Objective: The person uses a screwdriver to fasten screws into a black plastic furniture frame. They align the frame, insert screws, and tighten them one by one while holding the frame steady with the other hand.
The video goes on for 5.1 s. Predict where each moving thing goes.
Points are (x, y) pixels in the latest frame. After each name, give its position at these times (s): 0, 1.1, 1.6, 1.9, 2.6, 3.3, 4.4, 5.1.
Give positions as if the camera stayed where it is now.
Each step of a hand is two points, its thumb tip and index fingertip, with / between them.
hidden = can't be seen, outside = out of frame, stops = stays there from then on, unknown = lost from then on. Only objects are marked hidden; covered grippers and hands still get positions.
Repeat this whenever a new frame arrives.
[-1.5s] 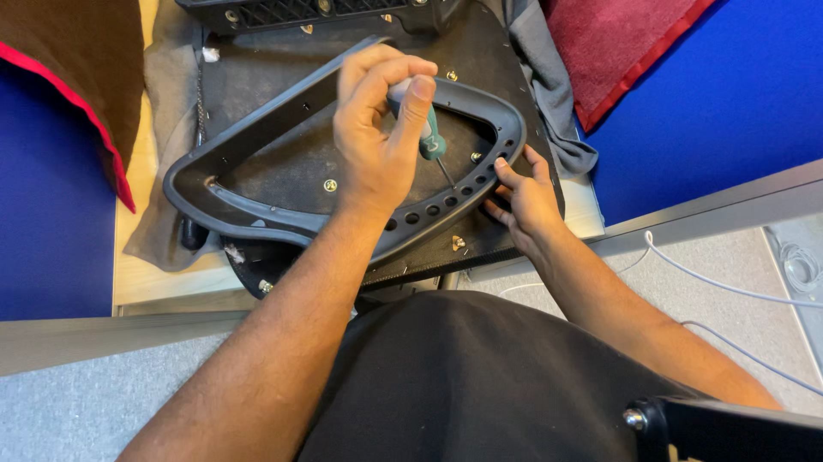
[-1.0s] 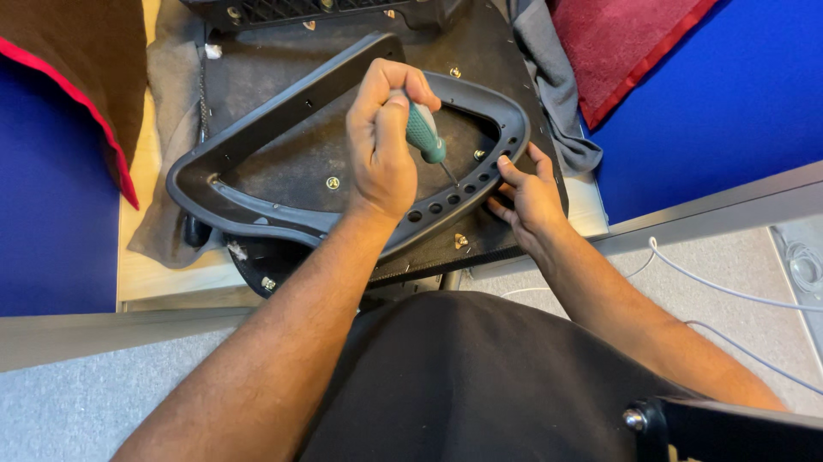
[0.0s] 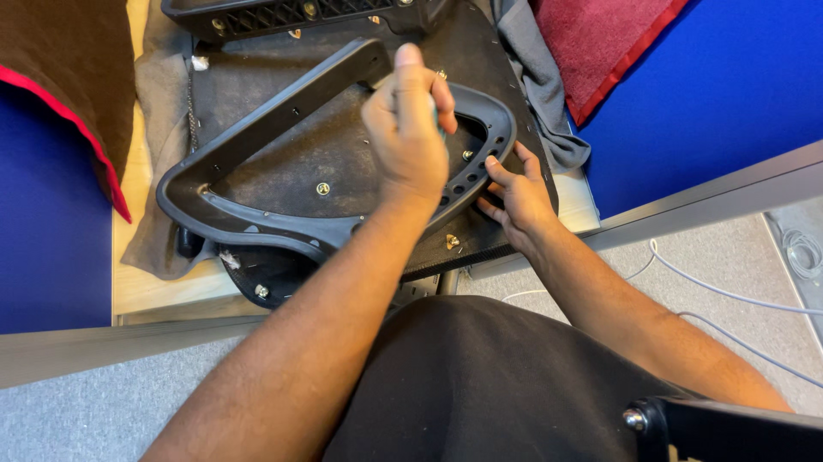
teal and gray screwdriver: (436, 122) (426, 124) (421, 119) (432, 123) (423, 139) (425, 118) (427, 122) (410, 118)
left hand: (407, 49)/(444, 104) (416, 65)/(425, 86) (390, 57)/(426, 81) (427, 67)/(431, 75) (409, 74)/(425, 119) (396, 54)/(430, 77) (405, 55)/(417, 81) (383, 55)/(412, 88)

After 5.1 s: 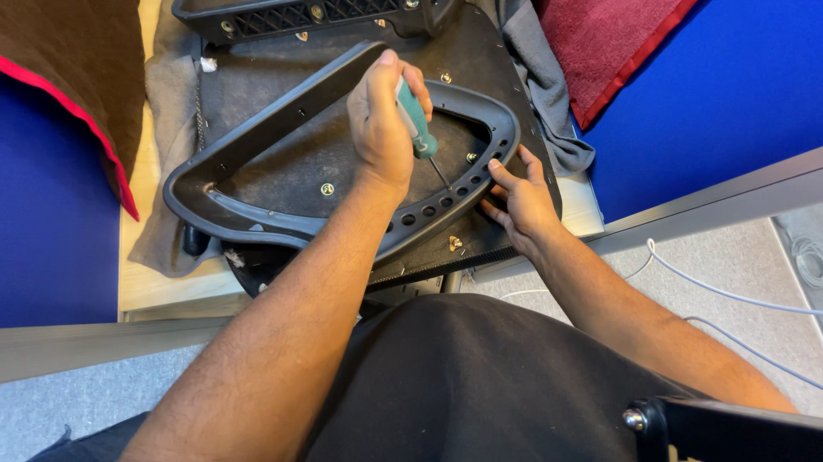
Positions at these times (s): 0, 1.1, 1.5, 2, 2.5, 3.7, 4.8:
teal and gray screwdriver: (414, 121) (384, 125) (397, 124) stops
left hand: (386, 60)/(416, 91) (347, 54)/(373, 84) (369, 55)/(391, 88) stops

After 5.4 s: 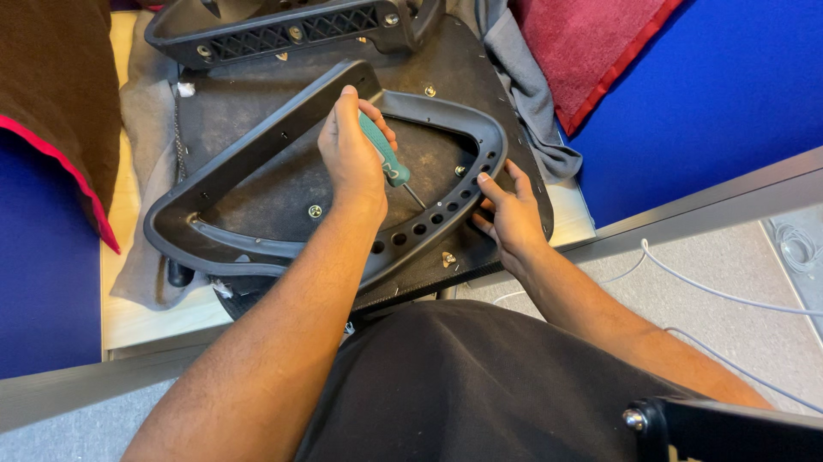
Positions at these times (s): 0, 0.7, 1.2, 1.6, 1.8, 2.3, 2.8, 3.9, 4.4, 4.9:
teal and gray screwdriver: (383, 150) (382, 151) (382, 150) (382, 152) (382, 152) (390, 149) (393, 136) (408, 144) stops
left hand: (348, 88)/(373, 117) (346, 90)/(371, 117) (345, 91)/(371, 118) (344, 92)/(370, 118) (343, 93)/(369, 118) (352, 104)/(384, 112) (350, 85)/(381, 98) (383, 86)/(399, 113) (387, 76)/(404, 107) (389, 78)/(406, 111)

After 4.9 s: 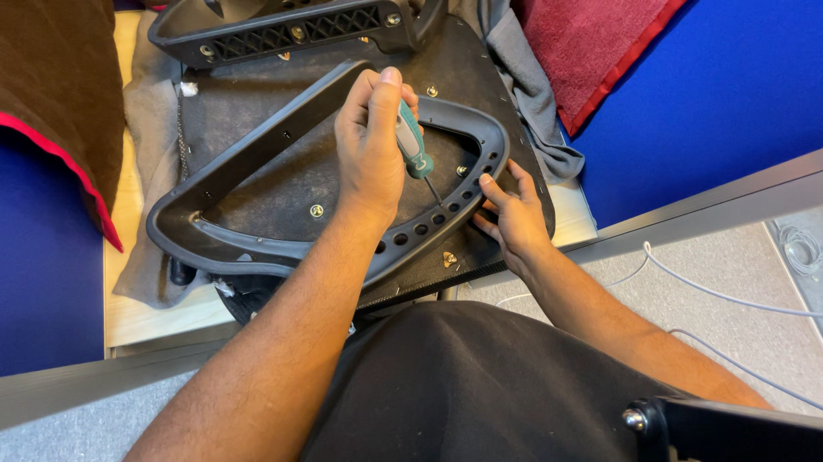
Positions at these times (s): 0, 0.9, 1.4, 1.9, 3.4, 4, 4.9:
left hand: (391, 79)/(407, 111) (388, 77)/(405, 112) (396, 74)/(415, 109) (384, 74)/(425, 111) (373, 87)/(412, 110) (395, 98)/(422, 131) (392, 98)/(418, 131)

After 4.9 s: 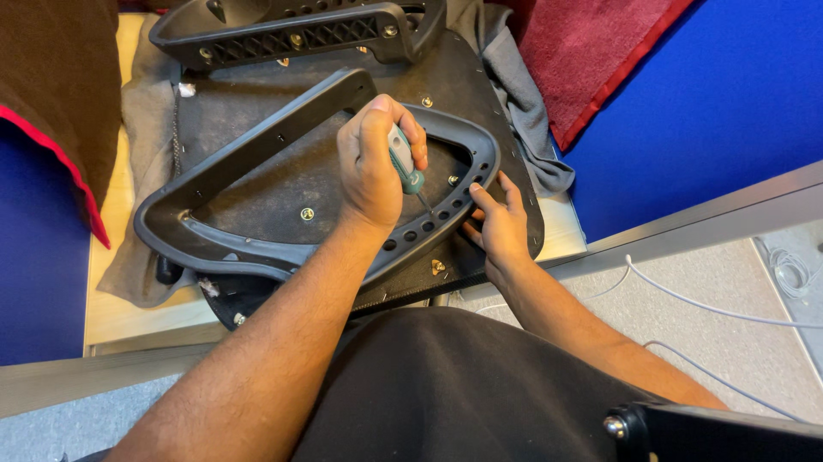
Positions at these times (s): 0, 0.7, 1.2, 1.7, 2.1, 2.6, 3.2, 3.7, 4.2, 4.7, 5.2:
teal and gray screwdriver: (404, 159) (404, 151) (406, 147) (379, 140) hidden hidden hidden hidden (406, 105) (428, 110) (432, 102)
black plastic armrest frame with holes: (315, 190) (318, 186) (343, 185) (274, 186) (275, 165) (426, 232) (418, 216) (356, 162) (286, 102) (291, 185) (293, 178)
left hand: (383, 108)/(408, 141) (386, 80)/(408, 117) (381, 81)/(410, 121) (345, 30)/(377, 73) (310, 107)/(342, 133) (368, 147)/(392, 163) (396, 130)/(413, 141) (384, 137)/(399, 144) (402, 111)/(409, 112) (450, 71)/(456, 71) (457, 70)/(461, 73)
right hand: (473, 188)/(493, 171) (476, 187)/(493, 169) (479, 186)/(495, 169) (434, 215)/(448, 193) (393, 247)/(404, 221) (415, 238)/(425, 213) (460, 184)/(479, 163) (434, 191)/(456, 171) (446, 192)/(464, 173) (468, 181)/(487, 164) (470, 181)/(490, 166)

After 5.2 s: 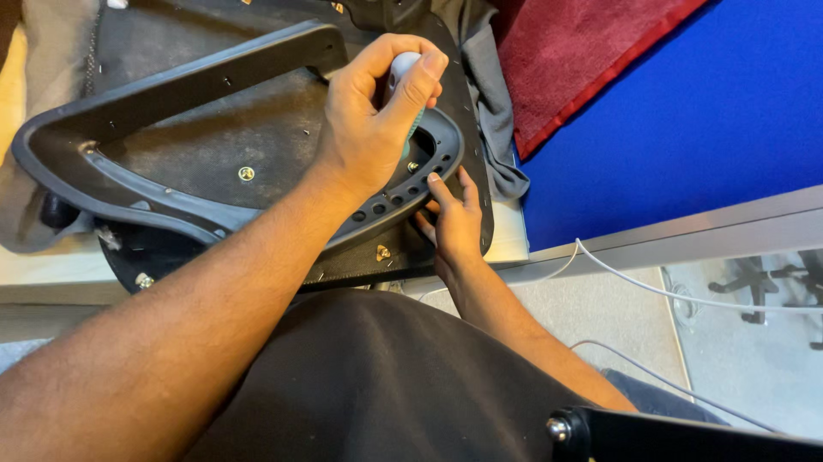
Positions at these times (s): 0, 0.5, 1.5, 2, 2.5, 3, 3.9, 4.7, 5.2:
teal and gray screwdriver: (406, 92) (386, 103) (385, 113) (401, 108) (360, 120) (360, 112) (367, 122) (377, 121) (384, 119)
black plastic armrest frame with holes: (244, 144) (255, 163) (249, 155) (249, 148) (248, 146) (242, 150) (263, 168) (292, 164) (310, 161)
left hand: (437, 65)/(440, 68) (411, 74)/(415, 68) (369, 67)/(398, 88) (420, 94)/(426, 85) (367, 75)/(375, 91) (368, 68)/(374, 81) (380, 89)/(384, 100) (286, 80)/(295, 88) (341, 122)/(345, 128)
right hand: (433, 177)/(455, 166) (426, 172)/(447, 158) (415, 175)/(439, 164) (415, 170)/(440, 159) (410, 174)/(435, 161) (411, 172)/(434, 158) (422, 178)/(447, 164) (423, 180)/(449, 164) (429, 185)/(449, 169)

